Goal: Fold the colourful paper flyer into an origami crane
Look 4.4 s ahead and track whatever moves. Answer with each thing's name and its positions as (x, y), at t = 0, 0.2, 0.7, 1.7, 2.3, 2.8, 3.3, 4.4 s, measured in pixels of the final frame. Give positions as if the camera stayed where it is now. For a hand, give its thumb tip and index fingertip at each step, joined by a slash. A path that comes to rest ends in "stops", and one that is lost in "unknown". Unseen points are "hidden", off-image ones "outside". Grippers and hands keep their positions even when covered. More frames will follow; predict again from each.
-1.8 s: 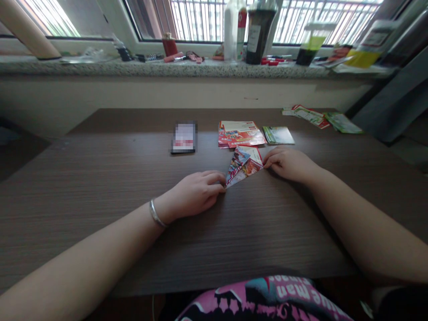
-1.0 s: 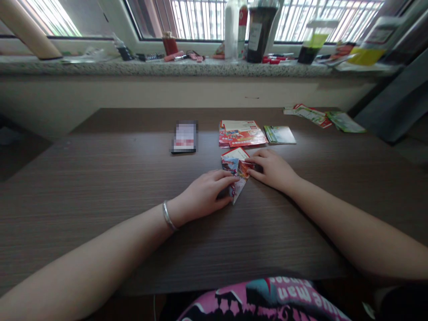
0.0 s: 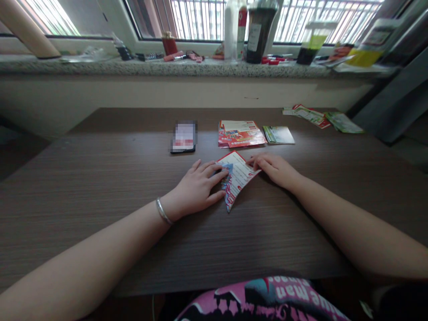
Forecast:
colourful folded paper flyer: (236, 177) (236, 177) (233, 188) (233, 175) stops
left hand: (225, 193)/(231, 173) (225, 193)/(231, 173) (222, 185)/(223, 168) (215, 179)/(221, 173) (216, 182)/(217, 172) (211, 178)/(211, 173) (210, 176)/(209, 175) (209, 181)/(213, 179)
right hand: (255, 160)/(251, 171) (251, 173)/(254, 175) (247, 185)/(236, 179) (250, 176)/(241, 167) (253, 190)/(248, 178) (258, 179)/(253, 179) (261, 176)/(254, 179) (259, 174)/(254, 176)

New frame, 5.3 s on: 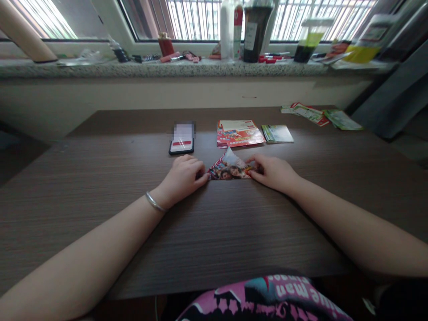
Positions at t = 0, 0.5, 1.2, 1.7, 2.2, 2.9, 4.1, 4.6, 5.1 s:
left hand: (208, 175)/(201, 176) (221, 187)/(233, 180) (218, 189)/(224, 170) (206, 180)/(199, 179) (205, 178)/(195, 179) (204, 173)/(207, 152) (215, 187)/(219, 176) (219, 195)/(227, 185) (226, 203)/(224, 190)
right hand: (250, 172)/(248, 165) (245, 182)/(232, 180) (252, 174)/(239, 171) (259, 173)/(257, 175) (264, 170)/(266, 173) (253, 167)/(248, 149) (246, 179)/(243, 182) (245, 180)/(240, 180) (242, 181)/(238, 180)

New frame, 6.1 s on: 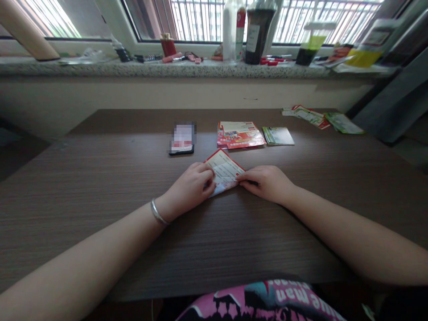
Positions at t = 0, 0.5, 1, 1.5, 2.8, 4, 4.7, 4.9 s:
left hand: (216, 182)/(212, 186) (214, 181)/(211, 185) (213, 180)/(210, 183) (212, 179)/(209, 182) (216, 188)/(218, 182) (222, 194)/(225, 179) (225, 197)/(229, 180) (225, 200)/(229, 180)

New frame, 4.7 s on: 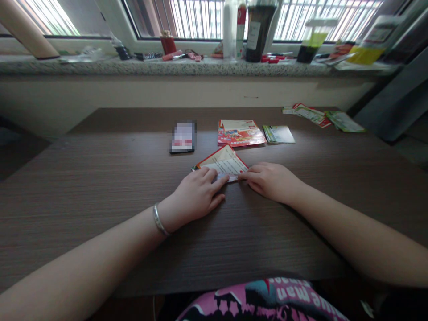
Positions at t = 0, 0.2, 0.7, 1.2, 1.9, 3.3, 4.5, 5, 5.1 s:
left hand: (225, 195)/(230, 178) (226, 198)/(230, 178) (226, 198)/(232, 178) (225, 198)/(232, 179) (225, 199)/(231, 180) (225, 198)/(232, 179) (226, 194)/(234, 182) (213, 192)/(225, 187) (211, 192)/(222, 188)
right hand: (248, 182)/(241, 179) (247, 184)/(239, 180) (247, 187)/(236, 181) (251, 185)/(242, 184) (259, 180)/(255, 183) (249, 184)/(238, 181) (248, 186)/(242, 184) stops

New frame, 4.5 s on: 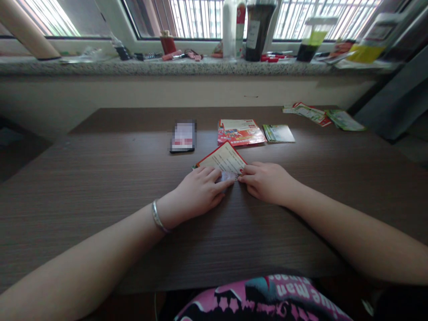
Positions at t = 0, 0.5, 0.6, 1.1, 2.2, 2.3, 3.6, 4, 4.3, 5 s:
colourful folded paper flyer: (225, 162) (225, 163) (226, 164) (225, 166) (225, 168) (225, 168) (231, 182) (230, 182) (231, 181) (245, 170)
left hand: (225, 192)/(233, 181) (213, 191)/(225, 185) (211, 191)/(221, 187) (202, 190)/(211, 193) (197, 189)/(204, 194) (199, 189)/(204, 193) (218, 189)/(217, 175) (218, 188)/(225, 175) (220, 191)/(224, 188) (219, 194)/(228, 176)
right hand: (247, 185)/(242, 183) (248, 185)/(240, 182) (247, 185)/(240, 182) (248, 185)/(240, 183) (263, 166)/(259, 172) (262, 166)/(257, 170) (251, 177)/(241, 173) (248, 180)/(242, 177) (244, 186)/(243, 185) (248, 177)/(250, 179)

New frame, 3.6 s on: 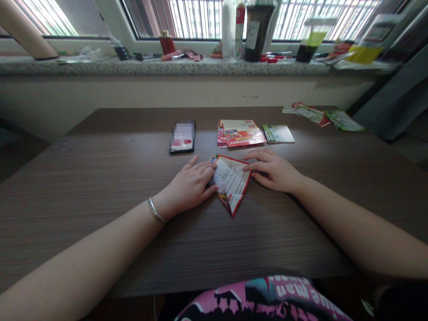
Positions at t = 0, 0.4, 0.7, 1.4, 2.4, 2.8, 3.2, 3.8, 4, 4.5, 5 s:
colourful folded paper flyer: (231, 181) (231, 182) (232, 180) (246, 169) (249, 172) stops
left hand: (219, 188)/(217, 174) (218, 188)/(225, 174) (220, 190)/(225, 187) (219, 193)/(229, 175) (223, 194)/(234, 180) (223, 198)/(238, 183) (223, 197)/(241, 184) (225, 197)/(238, 185) (225, 196)/(238, 185) (226, 195)/(235, 186) (224, 192)/(232, 189)
right hand: (252, 176)/(242, 172) (249, 179)/(243, 176) (245, 185)/(244, 185) (249, 176)/(251, 178) (253, 174)/(257, 176) (251, 171)/(257, 172) (243, 180)/(248, 178) stops

